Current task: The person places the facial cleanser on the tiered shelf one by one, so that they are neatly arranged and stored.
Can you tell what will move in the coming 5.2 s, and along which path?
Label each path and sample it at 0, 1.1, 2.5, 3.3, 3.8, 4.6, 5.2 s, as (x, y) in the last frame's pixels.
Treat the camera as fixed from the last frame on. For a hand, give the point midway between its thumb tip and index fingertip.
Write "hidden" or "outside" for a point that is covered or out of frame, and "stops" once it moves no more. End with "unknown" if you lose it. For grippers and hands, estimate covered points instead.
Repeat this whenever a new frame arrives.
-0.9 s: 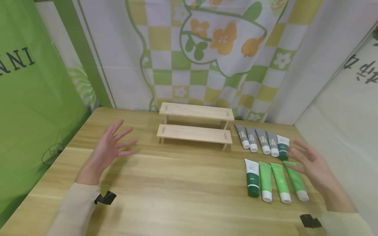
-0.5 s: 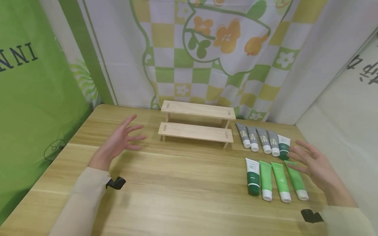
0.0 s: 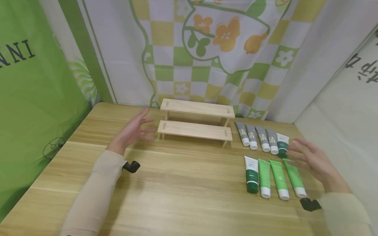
white and dark green cleanser tube: (283, 145) (283, 145) (282, 145) (283, 144) (283, 142) (273, 136) (261, 131)
left hand: (151, 109) (165, 103) stops
right hand: (296, 142) (292, 143) (285, 143) (285, 143) (286, 138) (273, 134) (264, 127)

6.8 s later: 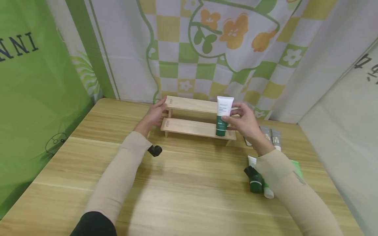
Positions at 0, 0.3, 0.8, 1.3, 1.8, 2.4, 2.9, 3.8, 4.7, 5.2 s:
white and dark green cleanser tube: (223, 116) (215, 111) (203, 103) (192, 96) (185, 92) (180, 89) (178, 88) stops
right hand: (228, 112) (221, 108) (208, 101) (198, 94) (190, 90) (185, 87) (183, 86) (189, 92) (222, 104) (243, 115)

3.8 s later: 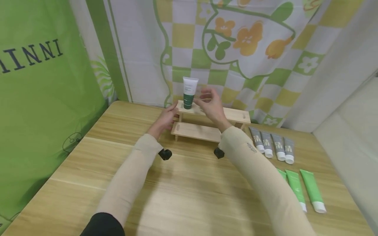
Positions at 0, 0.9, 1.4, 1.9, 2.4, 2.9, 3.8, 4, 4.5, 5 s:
right hand: (201, 96) (234, 110) (255, 121) (278, 128) (288, 135) (294, 142) (293, 146) stops

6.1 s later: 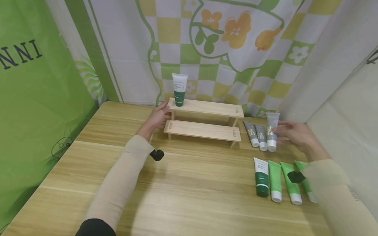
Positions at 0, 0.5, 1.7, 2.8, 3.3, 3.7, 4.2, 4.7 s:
gray cleanser tube with white cap: (272, 132) (257, 122) (217, 98) (200, 91) (198, 90) stops
right hand: (275, 126) (260, 117) (220, 96) (204, 90) (201, 90) (201, 90) (206, 94) (227, 101)

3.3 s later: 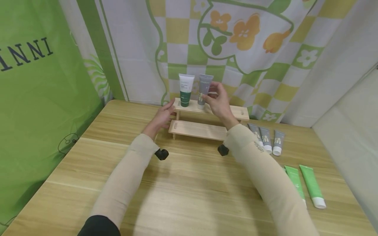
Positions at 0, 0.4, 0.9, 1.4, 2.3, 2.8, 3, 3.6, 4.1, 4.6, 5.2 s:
right hand: (208, 91) (207, 91) (212, 95) (233, 102) (272, 124) (283, 134) (287, 136) (284, 138) (282, 139) stops

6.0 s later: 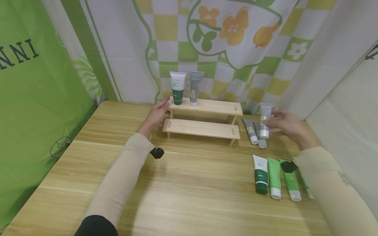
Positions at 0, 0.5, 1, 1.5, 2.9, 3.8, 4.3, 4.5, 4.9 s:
gray cleanser tube with white cap: (265, 121) (251, 109) (232, 100) (219, 95) (210, 89) stops
right hand: (267, 117) (253, 106) (235, 99) (223, 94) (214, 90) (216, 93) (228, 98) (237, 101) (252, 108)

